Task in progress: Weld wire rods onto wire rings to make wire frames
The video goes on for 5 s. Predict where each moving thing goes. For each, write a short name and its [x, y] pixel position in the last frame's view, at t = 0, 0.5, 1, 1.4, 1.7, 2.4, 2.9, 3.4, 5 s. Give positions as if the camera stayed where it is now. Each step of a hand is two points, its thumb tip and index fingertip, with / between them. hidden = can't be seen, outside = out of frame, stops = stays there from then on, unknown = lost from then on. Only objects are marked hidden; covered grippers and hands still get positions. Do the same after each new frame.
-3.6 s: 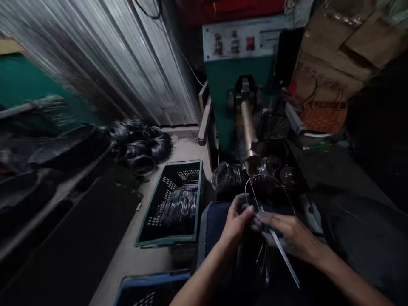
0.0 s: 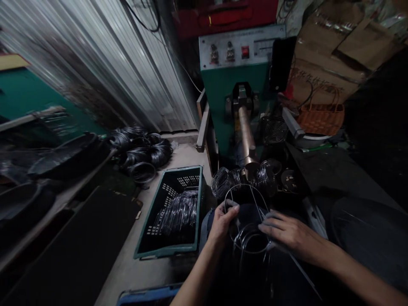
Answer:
wire ring: [247, 218] [245, 211] [237, 175] [232, 168] [231, 171] [275, 180] hidden hidden hidden
wire ring: hidden hidden hidden hidden hidden hidden hidden [253, 258] [248, 225]
bunch of straight wire rods: [297, 263] [295, 255] [277, 166] [268, 159] [280, 165] [323, 223] [311, 218] [302, 224] outside
straight wire rod: [235, 216] [234, 210] [229, 177] [225, 170] [224, 173] hidden hidden hidden hidden
straight wire rod: [257, 206] [256, 200] [244, 167] [241, 164] [240, 166] hidden hidden hidden hidden
left hand: [239, 206]/[235, 210] [237, 201]/[235, 206] [232, 168]/[228, 171] [228, 164]/[225, 166] [226, 166]/[223, 170] [284, 185]/[276, 182] [242, 260]/[243, 260] [238, 267]/[238, 267] [238, 231]/[230, 216]
right hand: [270, 241]/[257, 229] [268, 238]/[257, 226] [255, 169]/[257, 172] [247, 169]/[254, 170] [256, 172]/[257, 172] [318, 229]/[313, 227] [307, 225]/[308, 222] [301, 232]/[304, 232] [272, 289]/[261, 259]

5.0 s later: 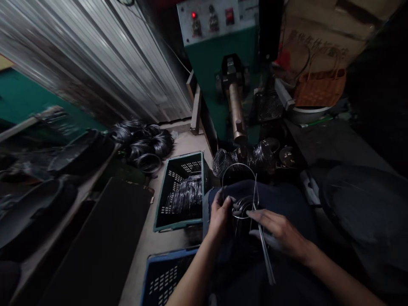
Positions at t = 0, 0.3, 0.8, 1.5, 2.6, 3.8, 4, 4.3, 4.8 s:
wire ring: [240, 191] [248, 195] [259, 196] [268, 193] [258, 183] [258, 177] [258, 175] [257, 175] [240, 141]
bunch of straight wire rods: [265, 249] [297, 229] [276, 234] [278, 233] [270, 223] [274, 216] [274, 216] [277, 218] [265, 170]
straight wire rod: [255, 192] [278, 185] [257, 188] [255, 188] [246, 182] [245, 173] [245, 172] [244, 173] [234, 143]
left hand: [230, 196]/[225, 187] [236, 188]/[237, 187] [247, 195]/[246, 190] [252, 196]/[250, 187] [241, 188]/[240, 179] [242, 183]/[239, 174] [242, 182]/[239, 174] [242, 180]/[239, 172] [232, 148]/[228, 144]
right hand: [258, 235]/[249, 214] [276, 210]/[268, 198] [264, 217]/[254, 205] [265, 215]/[255, 205] [256, 207]/[246, 198] [257, 200]/[247, 194] [257, 199]/[246, 193] [256, 197]/[248, 188] [250, 158]/[248, 158]

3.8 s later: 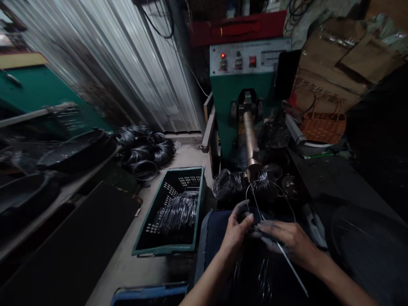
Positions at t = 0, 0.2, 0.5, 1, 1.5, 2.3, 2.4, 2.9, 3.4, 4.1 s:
wire ring: [270, 210] [270, 208] [269, 208] [252, 168] [251, 164] [254, 229] [253, 231] [250, 228] [248, 216] [245, 209]
bunch of straight wire rods: [290, 264] [290, 263] [294, 268] [277, 203] [276, 202] [296, 230] [302, 254] [297, 275] [294, 259] [290, 248]
straight wire rod: [256, 204] [256, 203] [256, 204] [245, 168] [245, 164] [241, 228] [240, 229] [239, 226] [237, 216] [235, 208]
straight wire rod: hidden hidden hidden hidden hidden [286, 216] [276, 222] [262, 216] [258, 205] [257, 201]
left hand: [253, 215]/[248, 202] [253, 214]/[248, 202] [253, 211]/[248, 200] [244, 174]/[238, 168] [244, 170]/[238, 166] [245, 219]/[242, 220] [244, 221]/[240, 221] [242, 217]/[238, 219] [239, 206]/[236, 209] [240, 201]/[235, 203]
right hand: [269, 238]/[259, 229] [269, 237]/[258, 228] [268, 234]/[260, 222] [261, 187]/[258, 186] [259, 186]/[256, 187] [293, 238]/[294, 236] [286, 252]/[283, 242] [270, 262]/[260, 235] [266, 249]/[258, 225] [267, 240]/[258, 218]

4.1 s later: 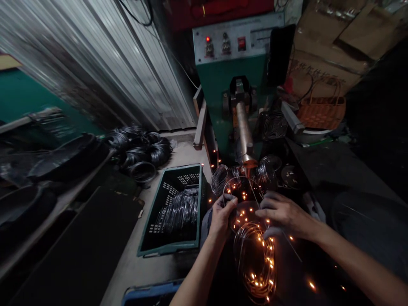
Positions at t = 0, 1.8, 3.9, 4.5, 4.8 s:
wire ring: [243, 206] [274, 184] hidden hidden hidden
wire ring: hidden hidden [254, 227] [270, 221] [269, 215]
straight wire rod: hidden hidden [252, 224] [256, 218] [256, 214]
left hand: [237, 199]/[233, 201] [278, 204]/[269, 197] [244, 228]/[238, 211] [254, 225]/[250, 208] [253, 219]/[247, 203]
right hand: [266, 237]/[257, 215] [323, 229]/[316, 225] [266, 272]/[255, 247] [268, 253]/[254, 233] [269, 248]/[254, 227]

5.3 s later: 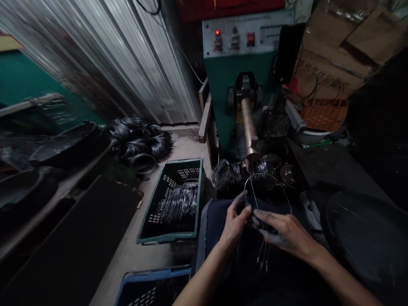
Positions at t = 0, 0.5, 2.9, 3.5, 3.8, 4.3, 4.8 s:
wire ring: [268, 202] [268, 200] [262, 217] [269, 221] [266, 219] [236, 216] [228, 219]
bunch of straight wire rods: hidden hidden hidden [364, 224] [327, 218] [282, 222] [268, 234]
straight wire rod: [256, 200] [255, 197] [280, 210] [287, 214] [284, 215] [233, 231] [225, 233]
left hand: [251, 206]/[247, 192] [252, 204]/[246, 189] [263, 211]/[254, 210] [270, 211]/[258, 215] [265, 210]/[256, 214] [232, 208]/[228, 213] [223, 212]/[219, 215]

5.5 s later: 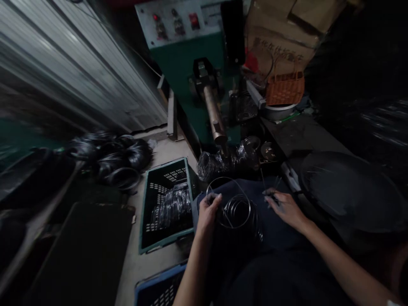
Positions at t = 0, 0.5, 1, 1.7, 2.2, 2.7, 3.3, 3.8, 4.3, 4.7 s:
wire ring: [228, 202] [233, 204] [230, 196] [225, 185] [223, 183] [217, 167] [207, 149] [214, 177] [246, 149] hidden
bunch of straight wire rods: [273, 196] [275, 233] [272, 223] [268, 207] [267, 203] [255, 172] [238, 129] [260, 160] [287, 179] [284, 176]
straight wire rod: [224, 213] [225, 210] [221, 201] [216, 189] [214, 187] [209, 171] [200, 153] [205, 182] hidden hidden
straight wire rod: [263, 181] [238, 194] [237, 187] [232, 174] [229, 171] [227, 163] [214, 144] [221, 170] hidden hidden
left hand: [222, 195]/[217, 203] [226, 196]/[223, 201] [223, 188]/[220, 194] [217, 177]/[215, 183] [214, 175]/[213, 181] [211, 162]/[207, 167] [201, 144]/[200, 150] [205, 167]/[204, 174] [254, 145]/[250, 149] [239, 212]/[235, 211]
right hand: [266, 198]/[263, 198] [255, 230]/[242, 212] [248, 218]/[239, 202] [243, 203]/[235, 190] [243, 200]/[234, 187] [236, 172]/[231, 162] [220, 142]/[226, 146] [257, 166]/[255, 167] [284, 185]/[283, 190] [281, 186]/[279, 187]

